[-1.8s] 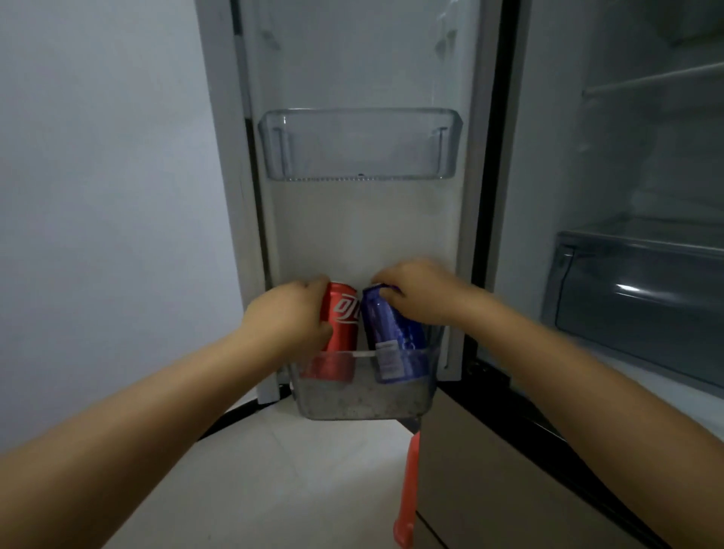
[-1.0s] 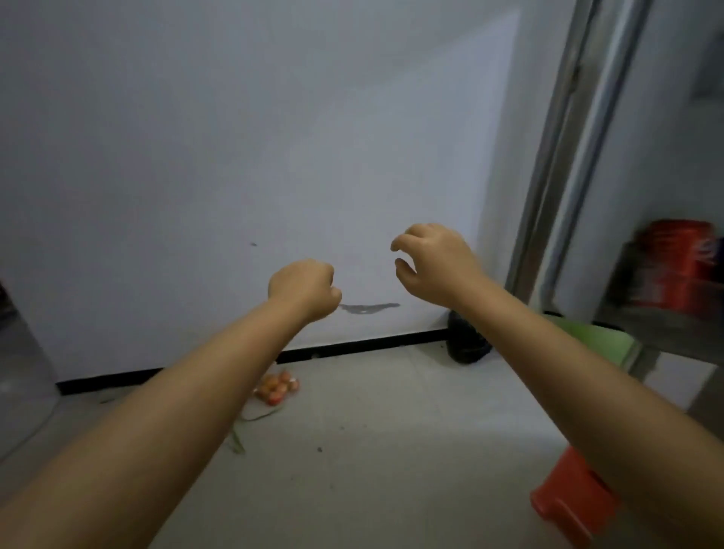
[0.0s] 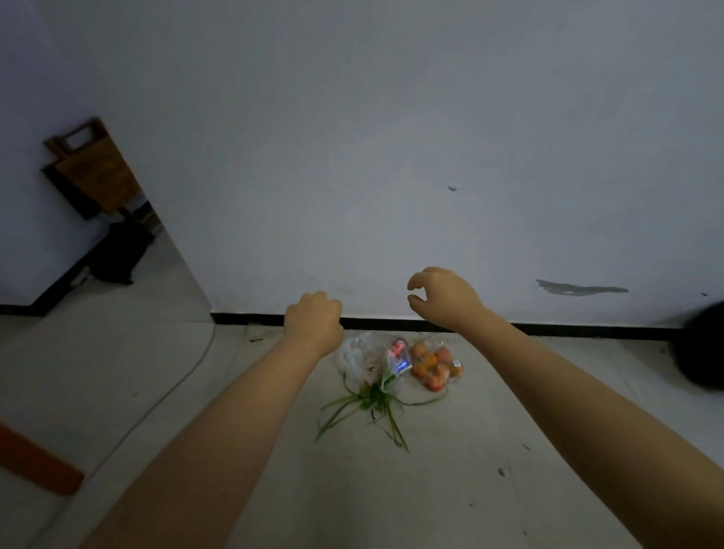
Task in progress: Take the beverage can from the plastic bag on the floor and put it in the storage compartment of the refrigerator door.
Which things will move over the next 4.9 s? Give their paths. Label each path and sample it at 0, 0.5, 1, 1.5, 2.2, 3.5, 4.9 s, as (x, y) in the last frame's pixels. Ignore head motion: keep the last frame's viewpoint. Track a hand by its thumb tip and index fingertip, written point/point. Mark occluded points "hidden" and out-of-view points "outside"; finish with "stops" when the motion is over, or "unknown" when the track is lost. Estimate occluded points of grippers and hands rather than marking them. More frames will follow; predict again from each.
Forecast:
clear plastic bag with red print: (368, 360) (368, 360) (368, 360) (368, 360) (374, 358) (378, 357) (382, 356)
left hand: (332, 315)/(329, 315) (336, 252)/(336, 256) (364, 293)/(363, 297) (357, 348)/(360, 350) (382, 344)/(390, 343) (370, 347)/(377, 348) (400, 348)/(405, 342)
right hand: (410, 292)/(408, 281) (387, 269)/(392, 271) (394, 319)/(396, 323) (378, 361)/(379, 365) (393, 363)/(396, 363) (402, 359)/(404, 356) (385, 364)/(392, 363)

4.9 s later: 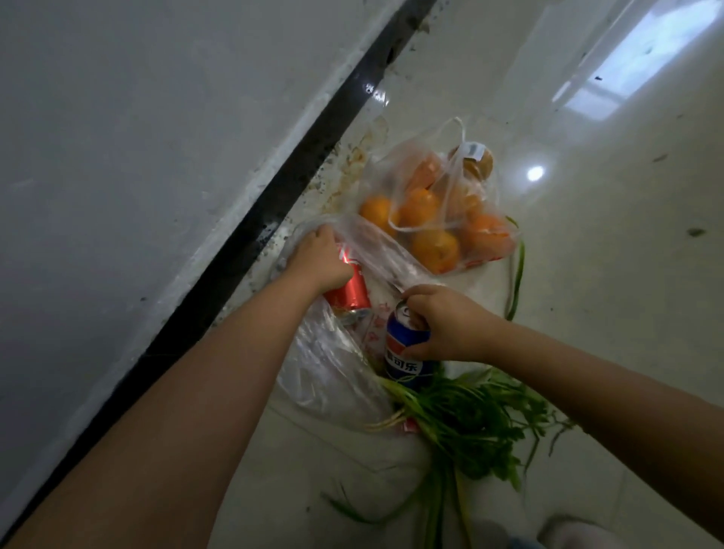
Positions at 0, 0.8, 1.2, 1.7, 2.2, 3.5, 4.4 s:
red cola can: (346, 283) (364, 343) (385, 303) hidden hidden hidden hidden
blue Pepsi can: (407, 342) (417, 364) (449, 290) hidden hidden hidden hidden
left hand: (348, 265)/(330, 235) (367, 367)/(352, 300) (389, 332)/(378, 260) unknown
right hand: (399, 353)/(403, 321) (421, 390)/(411, 322) (450, 320)/(463, 244) unknown

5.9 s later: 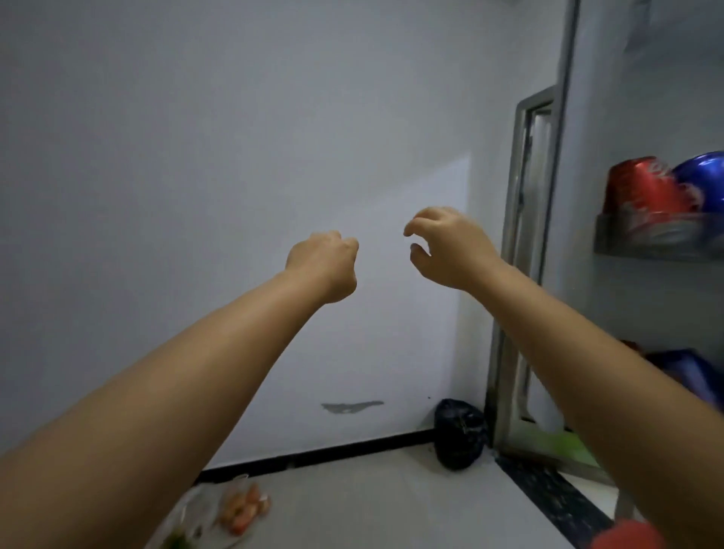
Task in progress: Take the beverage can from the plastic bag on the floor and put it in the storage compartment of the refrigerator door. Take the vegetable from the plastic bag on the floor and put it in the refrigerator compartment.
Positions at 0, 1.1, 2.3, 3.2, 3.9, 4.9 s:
left hand: (338, 256)/(344, 248) (150, 383)/(154, 384) (140, 502)/(147, 503) (152, 522)/(158, 525) (166, 524)/(174, 525) (160, 535)/(163, 534)
right hand: (413, 238)/(403, 223) (182, 364)/(183, 364) (166, 505)/(172, 509) (170, 533)/(168, 534) (177, 534)/(182, 528) (187, 536)/(188, 533)

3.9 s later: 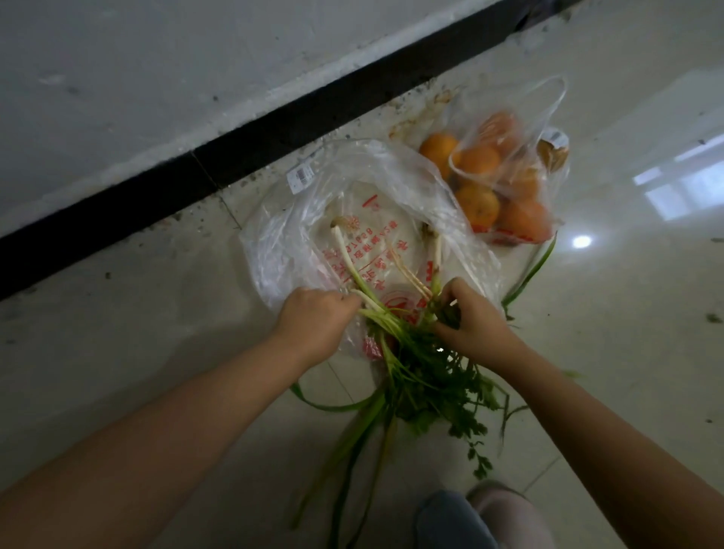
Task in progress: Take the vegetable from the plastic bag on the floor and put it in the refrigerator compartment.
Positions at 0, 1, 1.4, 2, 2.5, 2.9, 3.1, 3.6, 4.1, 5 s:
bunch of thin scallions: (390, 326) (373, 343) (345, 344) (295, 341) (329, 357) (209, 341) (121, 356) (154, 380) (130, 361) (214, 373)
bunch of leafy cilantro: (443, 364) (448, 362) (453, 363) (487, 323) (456, 360) (441, 335) (430, 338) (360, 301) (320, 313) (350, 319)
clear plastic bag with red print: (368, 238) (368, 238) (368, 238) (368, 238) (368, 238) (368, 238) (368, 238) (314, 227) (300, 240) (321, 239)
left hand: (339, 300)/(356, 284) (347, 330)/(348, 322) (331, 319)/(343, 305) (300, 293)/(266, 324) (321, 297)/(342, 242) (270, 328)/(296, 299) (207, 329)/(237, 312) (236, 317)/(207, 343) (147, 277)/(132, 322) (266, 316)/(255, 312)
right hand: (422, 320)/(437, 307) (460, 314)/(457, 307) (474, 304)/(461, 308) (541, 304)/(537, 285) (491, 307)/(485, 295) (457, 271)/(451, 278) (449, 268)/(447, 272) (311, 232)/(280, 175) (279, 240)/(290, 199) (338, 270)/(328, 274)

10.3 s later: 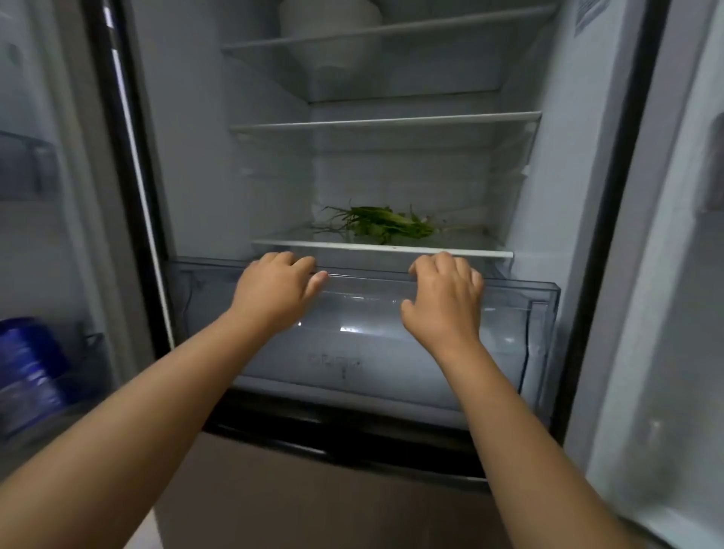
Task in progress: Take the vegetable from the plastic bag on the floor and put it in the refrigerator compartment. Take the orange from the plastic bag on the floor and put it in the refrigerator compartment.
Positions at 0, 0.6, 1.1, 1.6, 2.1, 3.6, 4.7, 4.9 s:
clear plastic fridge drawer: (362, 340) (337, 435) hidden hidden hidden hidden hidden hidden
left hand: (327, 266)/(308, 272) outside unknown
right hand: (415, 295)/(414, 271) (137, 489)/(154, 420) unknown

